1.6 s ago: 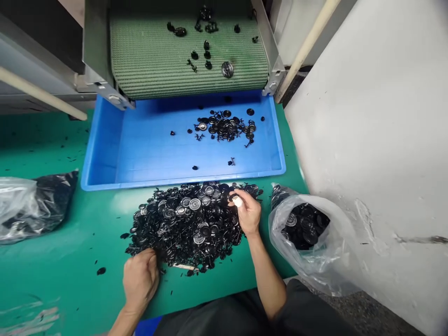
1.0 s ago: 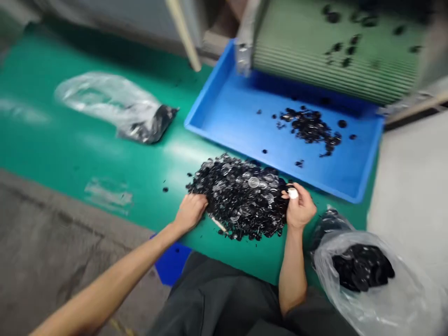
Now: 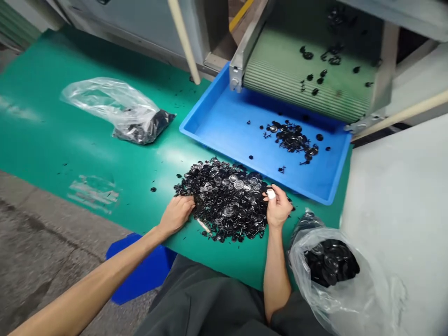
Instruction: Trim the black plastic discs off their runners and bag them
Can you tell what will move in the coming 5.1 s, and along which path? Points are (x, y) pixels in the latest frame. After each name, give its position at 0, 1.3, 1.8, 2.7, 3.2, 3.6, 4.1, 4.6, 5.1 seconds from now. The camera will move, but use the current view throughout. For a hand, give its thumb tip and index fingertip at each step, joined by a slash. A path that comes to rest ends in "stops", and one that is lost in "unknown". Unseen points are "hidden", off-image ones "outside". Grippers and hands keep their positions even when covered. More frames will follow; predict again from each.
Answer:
black plastic disc: hidden (180, 200) (228, 219) (220, 229) (231, 225) hidden hidden hidden hidden
black plastic disc: hidden hidden hidden hidden hidden hidden hidden (247, 222) (237, 229)
left hand: (193, 203)/(195, 206) (178, 196)/(184, 196) (226, 219)/(227, 222) (223, 226)/(213, 235) (236, 220)/(232, 227) (246, 227)/(236, 226) (251, 228)/(251, 229) (246, 227)/(243, 231) (239, 229)/(233, 230)
right hand: (272, 191)/(271, 185) (261, 208)/(263, 200) (233, 227)/(227, 216) (223, 237)/(219, 233) (264, 230)/(260, 214) (271, 220)/(267, 208) (274, 221)/(271, 206) (246, 231)/(248, 220) (240, 234)/(239, 219)

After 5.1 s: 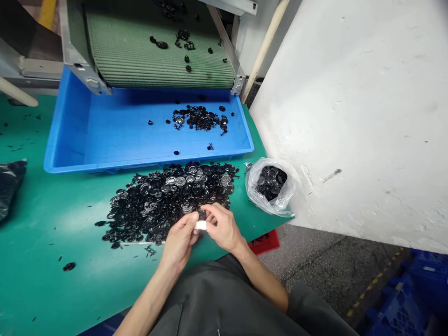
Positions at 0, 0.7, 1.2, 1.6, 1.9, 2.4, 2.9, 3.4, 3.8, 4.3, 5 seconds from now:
black plastic disc: (202, 216) (198, 231) (194, 235) hidden hidden hidden hidden hidden hidden hidden hidden
black plastic disc: hidden hidden hidden hidden hidden (213, 207) (199, 220) (199, 219) (201, 216) (200, 217) (197, 228)
left hand: (200, 213)/(200, 220) (198, 222)/(198, 237) (199, 217)/(201, 226) (206, 218)/(210, 218) (207, 219)/(209, 221) (211, 217)/(214, 212) (208, 222)/(206, 221) (206, 222)/(202, 219) (207, 217)/(206, 208) (206, 219)/(206, 211) (201, 210)/(202, 218)
right hand: (208, 218)/(198, 208) (203, 227)/(194, 224) (234, 195)/(225, 191) (236, 195)/(228, 186) (235, 194)/(225, 185) (220, 206)/(214, 199) (205, 216)/(199, 215) (203, 214)/(201, 213) (234, 205)/(224, 197) (226, 195)/(221, 189) (226, 200)/(217, 197)

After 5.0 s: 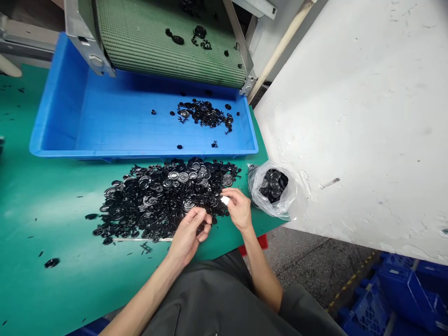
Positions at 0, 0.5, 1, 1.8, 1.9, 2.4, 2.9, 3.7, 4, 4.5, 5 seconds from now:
black plastic disc: hidden hidden hidden hidden hidden hidden (215, 202) (207, 215) (212, 209) (203, 216) hidden
left hand: (206, 209)/(205, 217) (207, 216)/(205, 210) (208, 212)/(212, 213) (205, 213)/(205, 228) (206, 210)/(207, 226) (209, 207)/(212, 213) (214, 204)/(213, 205) (208, 208)/(207, 216) (211, 204)/(213, 206) (210, 203)/(208, 204) (212, 204)/(210, 216)
right hand: (228, 200)/(220, 196) (238, 200)/(229, 192) (235, 191)/(227, 188) (208, 218)/(200, 218) (210, 214)/(202, 215) (233, 183)/(229, 178) (220, 204)/(219, 197) (213, 214)/(207, 212) (225, 198)/(216, 192) (230, 187)/(226, 181) (219, 211)/(208, 205)

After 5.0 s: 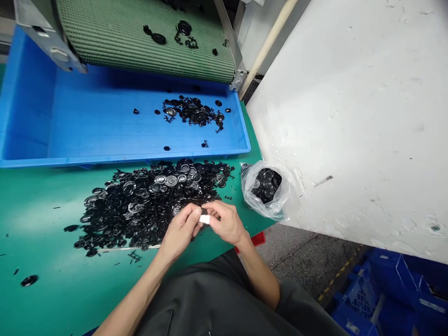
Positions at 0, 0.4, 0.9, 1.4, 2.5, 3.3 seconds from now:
black plastic disc: hidden hidden (223, 183) (207, 207) (194, 212) hidden
left hand: (202, 209)/(201, 221) (200, 207)/(201, 222) (199, 209)/(205, 209) (201, 202)/(204, 210) (193, 205)/(194, 218) (202, 200)/(203, 210)
right hand: (210, 216)/(198, 210) (208, 211)/(198, 211) (226, 189)/(221, 180) (220, 208)/(210, 212) (219, 194)/(209, 186) (216, 209)/(202, 211)

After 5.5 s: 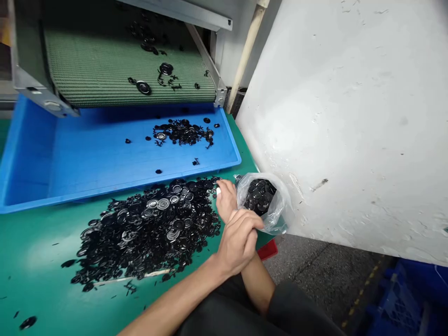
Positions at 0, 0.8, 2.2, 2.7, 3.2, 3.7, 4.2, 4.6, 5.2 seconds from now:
black plastic disc: hidden (200, 216) (191, 232) hidden hidden hidden hidden hidden hidden
black plastic disc: hidden hidden hidden hidden (200, 232) (195, 236) (187, 231) hidden hidden
black plastic disc: hidden hidden hidden hidden hidden hidden hidden (222, 193) (193, 232)
left hand: (251, 227)/(266, 232) (195, 220)/(201, 220) (189, 226)/(193, 222) (193, 227)/(193, 226) (199, 231)/(200, 230) (192, 235)/(195, 240) (186, 228)/(193, 220) (182, 232)/(185, 237) (191, 229)/(192, 234)

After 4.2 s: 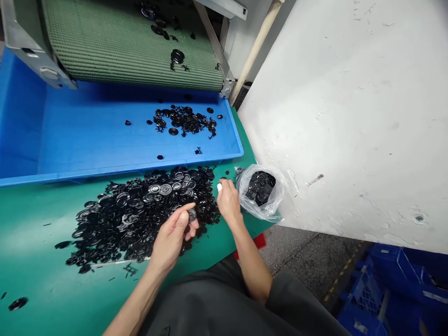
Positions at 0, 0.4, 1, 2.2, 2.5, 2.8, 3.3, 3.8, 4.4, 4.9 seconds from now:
black plastic disc: hidden (222, 183) (196, 216) hidden hidden hidden hidden hidden hidden hidden
black plastic disc: hidden hidden hidden hidden (209, 206) (192, 218) (195, 228) (193, 230) (169, 236) hidden
left hand: (191, 212)/(196, 205) (188, 214)/(189, 220) (195, 212)/(195, 219) (168, 223)/(175, 226) (188, 217)/(192, 215) (191, 212)/(193, 217) (193, 222)/(195, 229) (191, 221)/(192, 230) (172, 215)/(177, 223) (195, 210)/(197, 211)
right hand: (222, 190)/(215, 183) (224, 186)/(220, 181) (203, 217)/(196, 212) (208, 201)/(201, 199) (215, 202)/(209, 201) (205, 222)/(194, 218) (203, 231)/(189, 225) (198, 222)/(191, 221) (212, 193)/(201, 190) (209, 197)/(209, 195)

